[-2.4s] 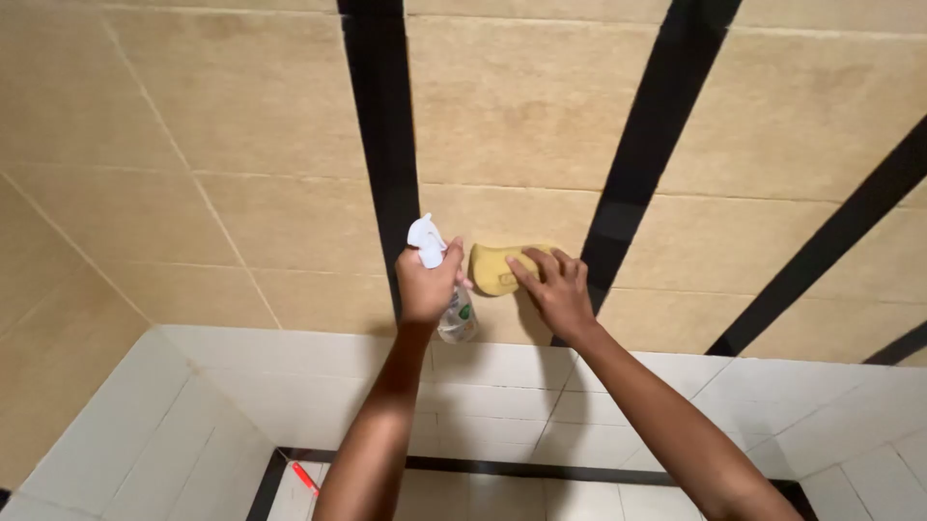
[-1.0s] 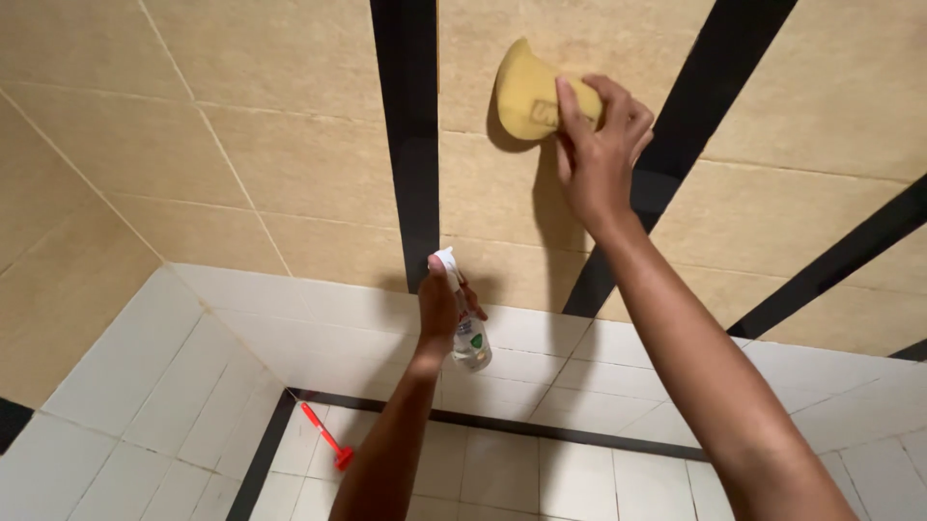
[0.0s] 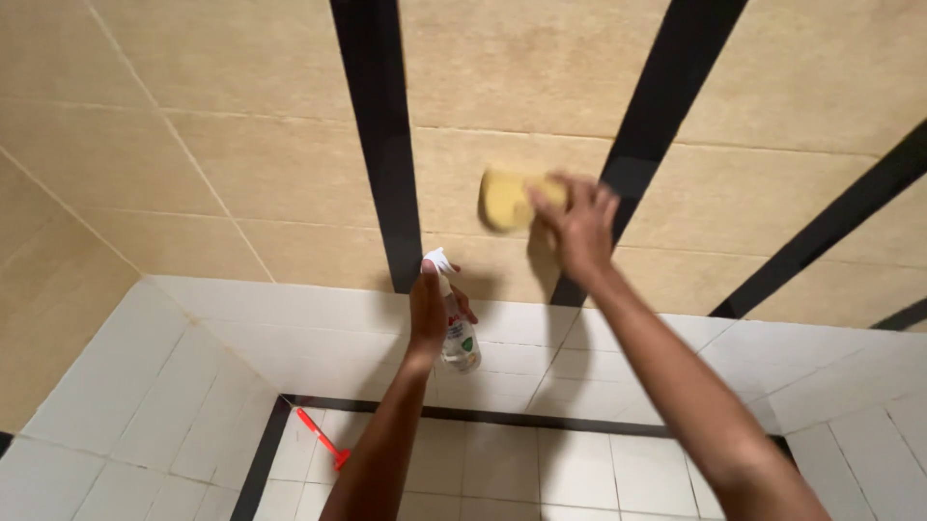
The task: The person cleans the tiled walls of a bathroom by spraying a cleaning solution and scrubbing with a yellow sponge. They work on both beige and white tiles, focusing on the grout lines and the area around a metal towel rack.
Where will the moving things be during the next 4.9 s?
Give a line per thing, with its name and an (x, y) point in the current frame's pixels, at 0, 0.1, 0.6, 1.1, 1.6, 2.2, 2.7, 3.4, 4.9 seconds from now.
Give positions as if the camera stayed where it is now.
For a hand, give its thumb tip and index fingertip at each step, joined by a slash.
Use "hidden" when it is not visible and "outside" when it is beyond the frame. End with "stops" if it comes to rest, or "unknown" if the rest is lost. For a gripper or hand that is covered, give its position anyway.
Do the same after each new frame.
yellow sponge: (521, 200) (543, 143) (531, 121) (510, 206) (510, 236) (510, 245) (508, 244) (513, 234) (499, 247)
clear spray bottle with white trigger: (455, 318) (463, 321) (483, 330) (480, 328) (475, 333) (479, 345) (484, 344) (485, 355) (455, 378)
left hand: (422, 262)/(458, 271) (431, 265)/(465, 274) (453, 270)/(485, 287) (447, 270)/(480, 280) (442, 276)/(475, 284) (448, 285)/(478, 296) (454, 286)/(483, 297) (454, 298)/(483, 303) (435, 316)/(469, 330)
right hand: (546, 220)/(523, 193) (571, 175)/(552, 134) (547, 158)/(541, 112) (527, 230)/(514, 198) (528, 256)/(511, 230) (542, 264)/(513, 239) (515, 279)/(511, 241) (522, 249)/(520, 221) (517, 273)/(507, 245)

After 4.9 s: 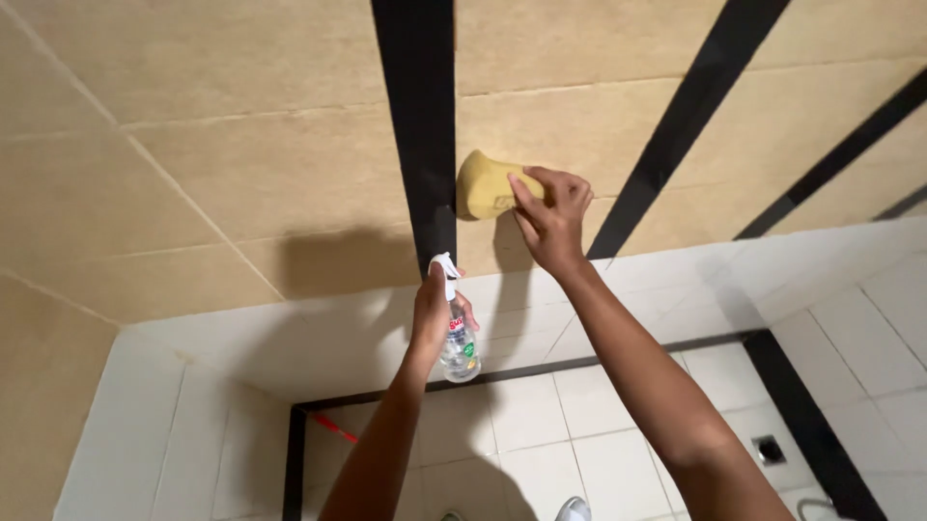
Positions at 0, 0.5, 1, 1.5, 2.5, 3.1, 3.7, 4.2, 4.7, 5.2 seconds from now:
yellow sponge: (497, 187) (484, 267) (461, 118) (449, 182) outside (443, 140) (435, 93) (419, 24) (425, 15) (440, 98)
clear spray bottle with white trigger: (456, 326) (444, 336) (447, 320) (410, 263) (394, 194) (380, 150) (369, 147) (367, 159) (374, 184) (377, 222)
left hand: (431, 265)/(463, 276) (418, 274)/(453, 284) (413, 260)/(452, 265) (360, 204)/(412, 199) (328, 124)/(393, 118) (300, 69)/(377, 68) (271, 71)/(351, 65) (272, 87)/(346, 77) (288, 119)/(358, 108) (310, 161)/(366, 155)
right hand: (515, 213)/(508, 184) (499, 278)/(484, 263) (494, 141)/(478, 108) (480, 191)/(453, 171) outside (466, 151)/(435, 135) (465, 117)/(444, 79) (455, 58)/(428, 22) (465, 40)/(435, 8) (469, 123)/(445, 97)

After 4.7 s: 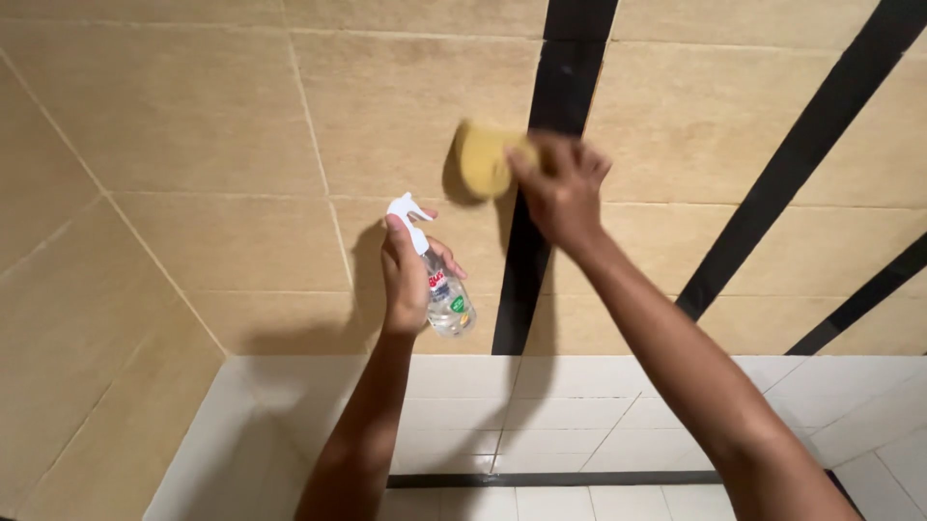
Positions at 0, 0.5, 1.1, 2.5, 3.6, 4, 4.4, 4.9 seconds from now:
yellow sponge: (497, 159) (495, 219) (491, 302) (554, 383) (569, 327) (538, 263) (519, 331) (529, 308)
clear spray bottle with white trigger: (437, 276) (431, 310) (441, 357) (515, 437) (483, 421) (472, 411) stops
left hand: (385, 217)/(435, 217) (388, 252)/(430, 255) (403, 299)/(445, 306) (522, 401)/(509, 382) (449, 360)/(483, 386) (441, 356)/(476, 369) (439, 354)/(475, 364) (450, 360)/(483, 373)
right hand: (524, 179)/(506, 155) (516, 241)/(500, 218) (515, 324)/(493, 294) (570, 407)/(562, 377) (580, 357)/(584, 320) (553, 285)/(549, 255) (534, 343)/(526, 329) (545, 320)/(536, 302)

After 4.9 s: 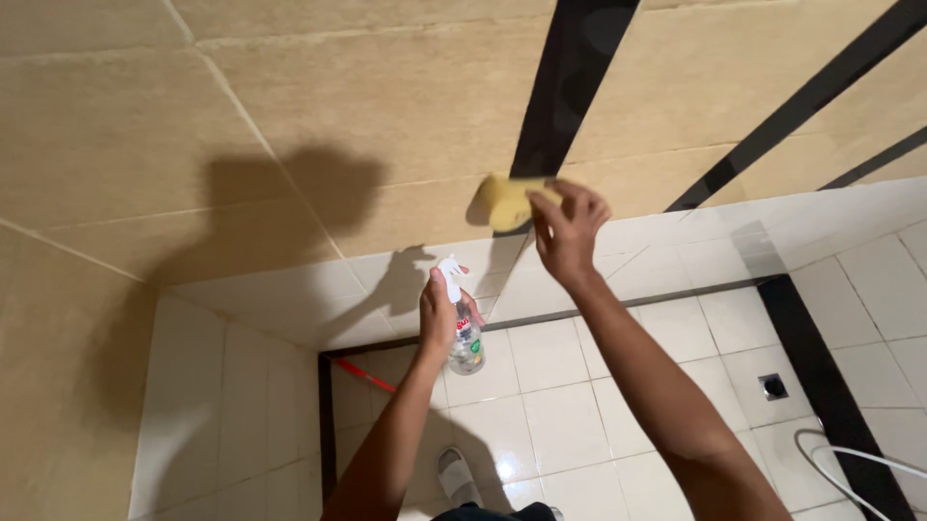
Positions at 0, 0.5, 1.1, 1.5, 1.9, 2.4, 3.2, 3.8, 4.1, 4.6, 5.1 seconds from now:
yellow sponge: (519, 201) (504, 159) (515, 120) (505, 62) (497, 101) outside (483, 43) outside (383, 54) outside (458, 72)
clear spray bottle with white trigger: (461, 321) (458, 307) (460, 243) (443, 225) (446, 152) (434, 150) (394, 132) (401, 148) (391, 142) (377, 160) (382, 132)
left hand: (431, 270)/(466, 272) (415, 263)/(457, 252) (403, 196)/(460, 172) (379, 178)/(443, 146) (371, 82)/(445, 78) (355, 79)/(433, 57) (290, 88)/(360, 38) (324, 92)/(386, 44) (305, 85)/(372, 36) (299, 98)/(363, 58) (312, 55)/(373, 63)
right hand: (536, 213)/(528, 197) (529, 182)/(519, 158) (548, 144)/(532, 112) (536, 102)/(526, 60) (522, 130)/(505, 94) outside (509, 62)/(493, 23) outside (431, 64)/(383, 26) outside (495, 84)/(475, 58)

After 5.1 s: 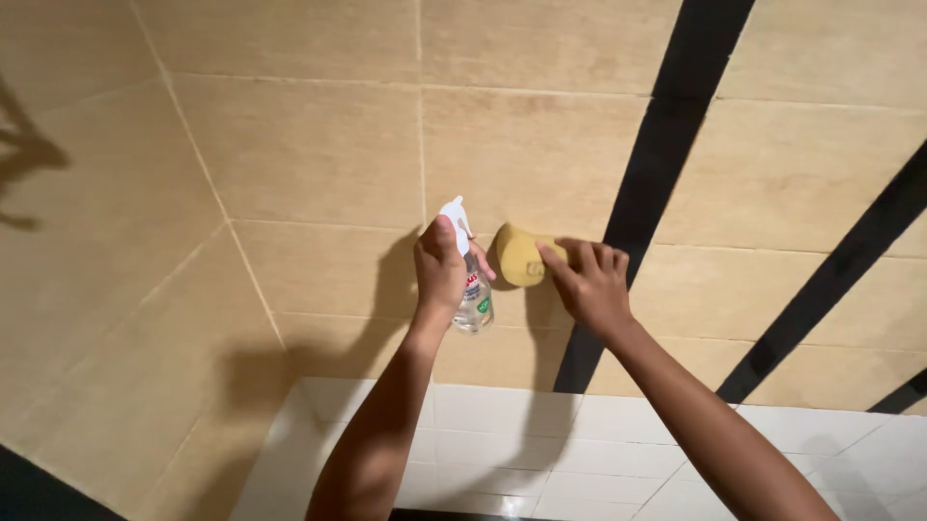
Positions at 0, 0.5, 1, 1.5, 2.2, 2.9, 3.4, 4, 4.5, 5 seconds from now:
yellow sponge: (529, 256) (518, 142) (473, 249) (489, 248) (463, 269) (461, 297) (469, 266) (473, 332) (497, 203) (482, 340)
clear spray bottle with white trigger: (468, 275) (466, 280) (443, 283) (431, 312) (437, 320) (434, 331) (428, 338) (447, 346) stops
left hand: (438, 215)/(472, 237) (419, 224)/(464, 223) (398, 224)/(440, 228) (394, 247)/(428, 264) (411, 257)/(442, 267) (404, 274)/(439, 287) (400, 283)/(437, 291) (427, 287)/(456, 310) (421, 293)/(452, 303) (426, 295)/(458, 306)
right hand: (556, 270)/(540, 246) (541, 175)/(539, 124) (506, 270)/(482, 246) (511, 270)/(495, 246) (489, 290)/(473, 262) (492, 312)/(466, 293) (494, 288)/(478, 263) (492, 361)/(471, 345) (518, 223)/(503, 197) (512, 356)/(485, 343)

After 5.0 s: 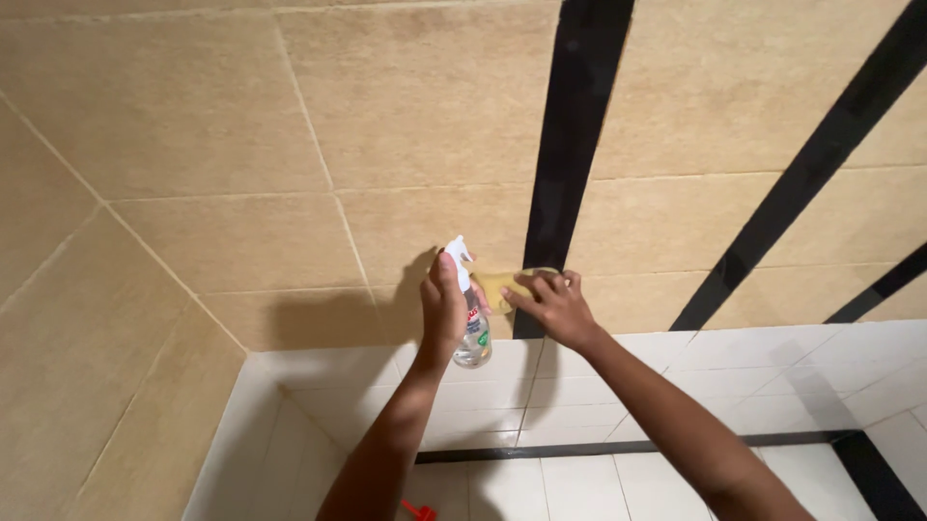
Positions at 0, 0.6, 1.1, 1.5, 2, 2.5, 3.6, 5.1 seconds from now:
yellow sponge: (497, 287) (503, 284) (505, 170) (498, 299) (490, 224) (474, 276) (448, 285) (486, 343)
clear spray bottle with white trigger: (466, 308) (479, 319) (473, 325) (470, 326) (461, 337) (447, 335) (430, 359) (444, 393)
left hand: (440, 253)/(474, 259) (451, 263)/(483, 274) (439, 271)/(474, 273) (440, 272)/(468, 281) (423, 284)/(455, 290) (409, 287)/(440, 284) (399, 312)/(429, 315) (427, 341)/(451, 351)
right hand: (529, 298)/(501, 289) (521, 306)/(496, 293) (529, 206)/(517, 172) (528, 311)/(501, 298) (522, 246)/(495, 221) (509, 294)/(478, 276) (480, 299)/(454, 283) (514, 354)/(486, 344)

